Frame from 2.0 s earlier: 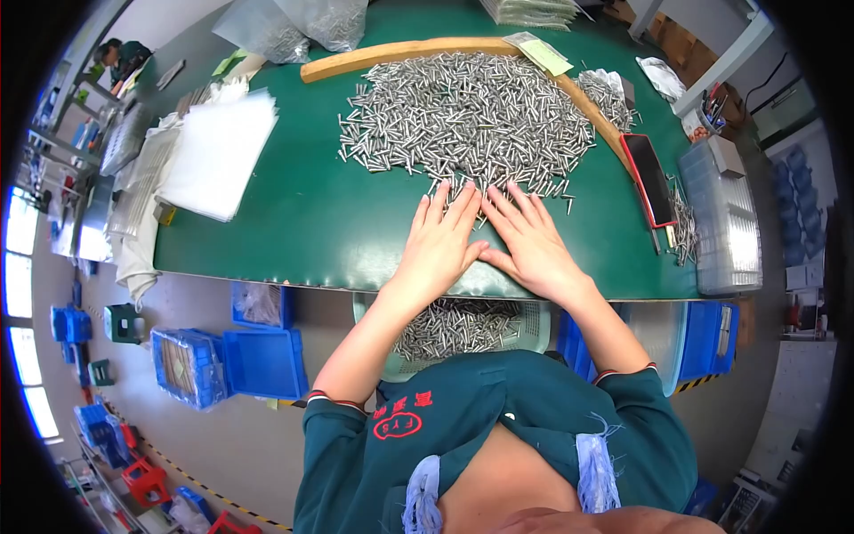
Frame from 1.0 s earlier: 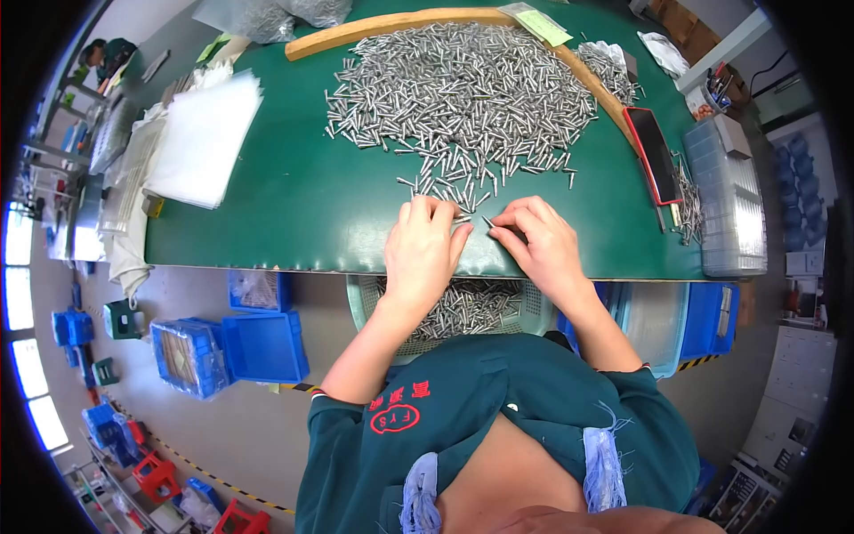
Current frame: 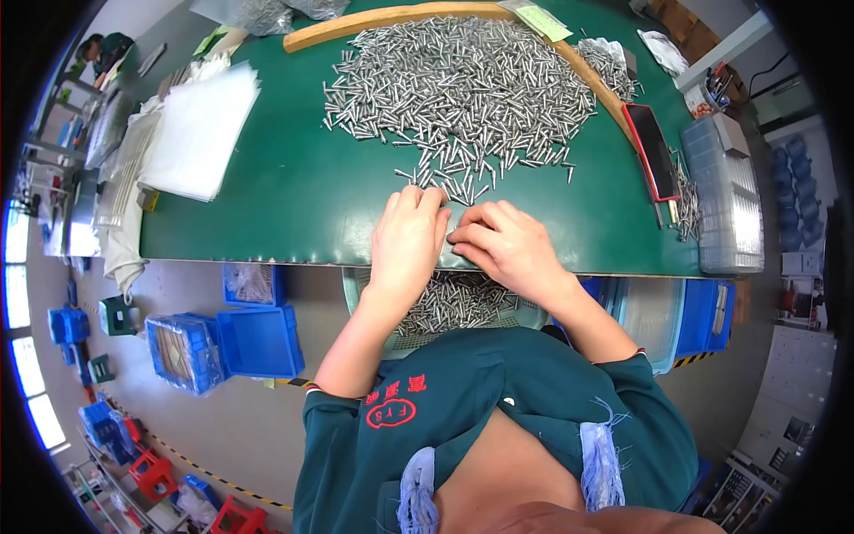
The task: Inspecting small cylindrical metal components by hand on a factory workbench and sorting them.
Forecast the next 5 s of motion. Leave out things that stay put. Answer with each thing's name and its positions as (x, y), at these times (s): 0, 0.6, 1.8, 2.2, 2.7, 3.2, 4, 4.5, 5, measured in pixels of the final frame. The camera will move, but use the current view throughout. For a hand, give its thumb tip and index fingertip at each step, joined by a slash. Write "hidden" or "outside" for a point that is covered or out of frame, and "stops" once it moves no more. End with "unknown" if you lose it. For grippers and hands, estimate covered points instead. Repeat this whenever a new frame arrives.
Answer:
bunch of small metal pins: (454, 239) (483, 229) (492, 241) (492, 248) (491, 250) (491, 241) (481, 236) (482, 236) (488, 240)
left hand: (441, 213)/(439, 202) (462, 241)/(459, 229) (455, 272)/(453, 255) (445, 278)/(444, 262) (442, 271)/(441, 255) (447, 258)/(446, 243) (465, 253)/(459, 233) (467, 248)/(462, 233) (453, 292)/(466, 286)
right hand: (462, 250)/(463, 238) (479, 242)/(479, 216) (490, 257)/(489, 228) (493, 265)/(488, 236) (492, 265)/(487, 236) (494, 255)/(490, 229) (492, 253)/(493, 226) (490, 252)/(488, 222) (485, 251)/(486, 232)

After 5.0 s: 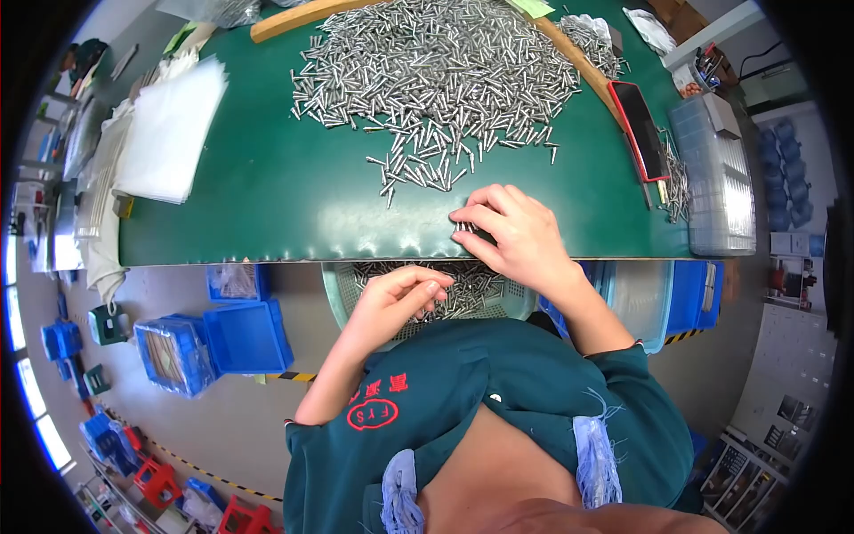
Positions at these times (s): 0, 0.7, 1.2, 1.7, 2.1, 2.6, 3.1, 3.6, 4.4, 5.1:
bunch of small metal pins: (466, 227) (467, 264) (456, 229) (452, 221) (454, 218) (473, 197) (454, 266) hidden hidden hidden
bunch of small metal pins: hidden hidden hidden hidden hidden hidden hidden (453, 199) (437, 222) (446, 224)
left hand: (432, 283)/(445, 276) (462, 266)/(480, 267) (447, 237)/(466, 235) (447, 228)/(462, 235) (448, 228)/(465, 230) (448, 228)/(458, 210) (396, 206)/(397, 186) (422, 206)/(425, 187) (410, 225)/(409, 213) (421, 231)/(424, 221)
right hand: (463, 239)/(464, 219) (477, 275)/(456, 251) (472, 237)/(448, 194) (465, 227)/(445, 182) (467, 226)/(445, 185) (478, 180)/(459, 180) (466, 237)/(453, 232) (463, 215)/(465, 202) (449, 236)/(449, 221) (447, 233)/(450, 213)

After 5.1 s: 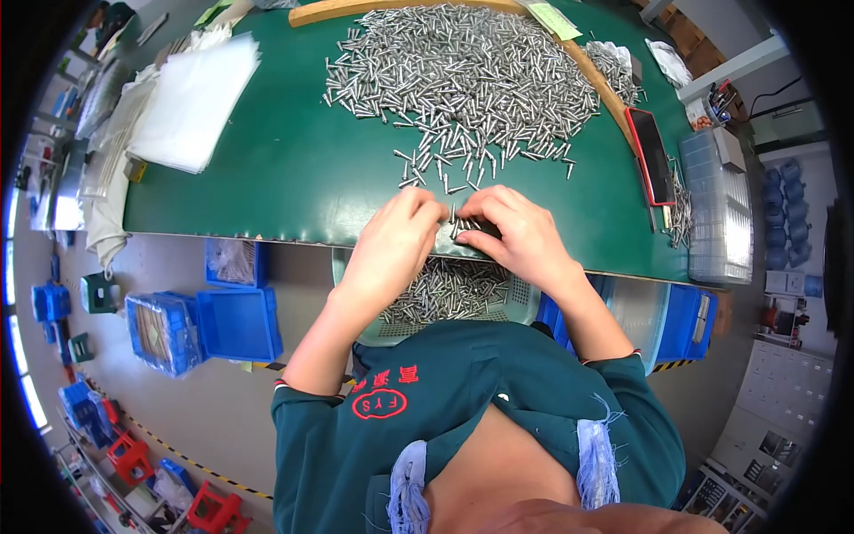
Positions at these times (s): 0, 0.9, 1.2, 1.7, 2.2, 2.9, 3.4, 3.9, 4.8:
bunch of small metal pins: (463, 227) (470, 245) (474, 269) (465, 253) (462, 244) (464, 239) (500, 222) (499, 217) hidden
left hand: (438, 231)/(442, 222) (454, 270)/(473, 269) (463, 266)/(481, 275) (462, 257)/(475, 259) (464, 250)/(470, 240) (466, 248)/(472, 252) (472, 254)/(483, 237) (449, 218)/(473, 230) (453, 199)/(452, 182)
right hand: (464, 235)/(469, 216) (470, 255)/(466, 237) (475, 281)/(470, 260) (481, 258)/(459, 228) (478, 250)/(462, 213) (474, 244)/(458, 215) (503, 203)/(483, 202) (504, 203)/(488, 200) (479, 203)/(479, 191)

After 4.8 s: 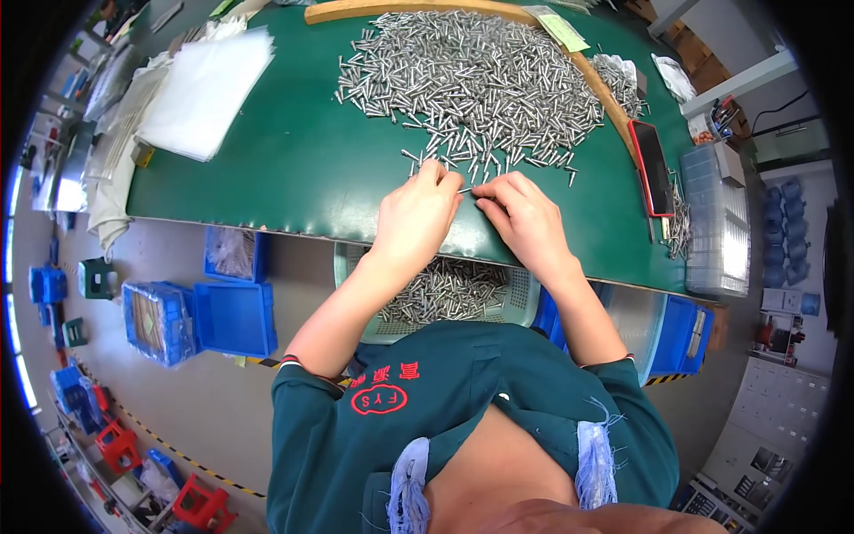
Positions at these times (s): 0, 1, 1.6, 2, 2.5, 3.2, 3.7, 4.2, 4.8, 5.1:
bunch of small metal pins: hidden (476, 215) (466, 219) (480, 217) (471, 216) (466, 252) (469, 257) (468, 258) (466, 244) (465, 237)
left hand: (456, 200)/(457, 184) (443, 193)/(445, 183) (436, 174)/(424, 166) (447, 210)/(451, 201) (443, 221)/(441, 206) (450, 261)/(473, 270) (463, 260)/(480, 273) (463, 263)/(480, 273) (461, 250)/(472, 260) (460, 244)/(471, 245)
right hand: (482, 206)/(482, 194) (476, 225)/(481, 214) (461, 227)/(468, 214) (479, 225)/(485, 214) (468, 233)/(474, 210) (469, 259)/(465, 244) (476, 269)/(463, 244) (477, 267)/(460, 243) (476, 254)/(467, 235) (474, 246)/(469, 226)

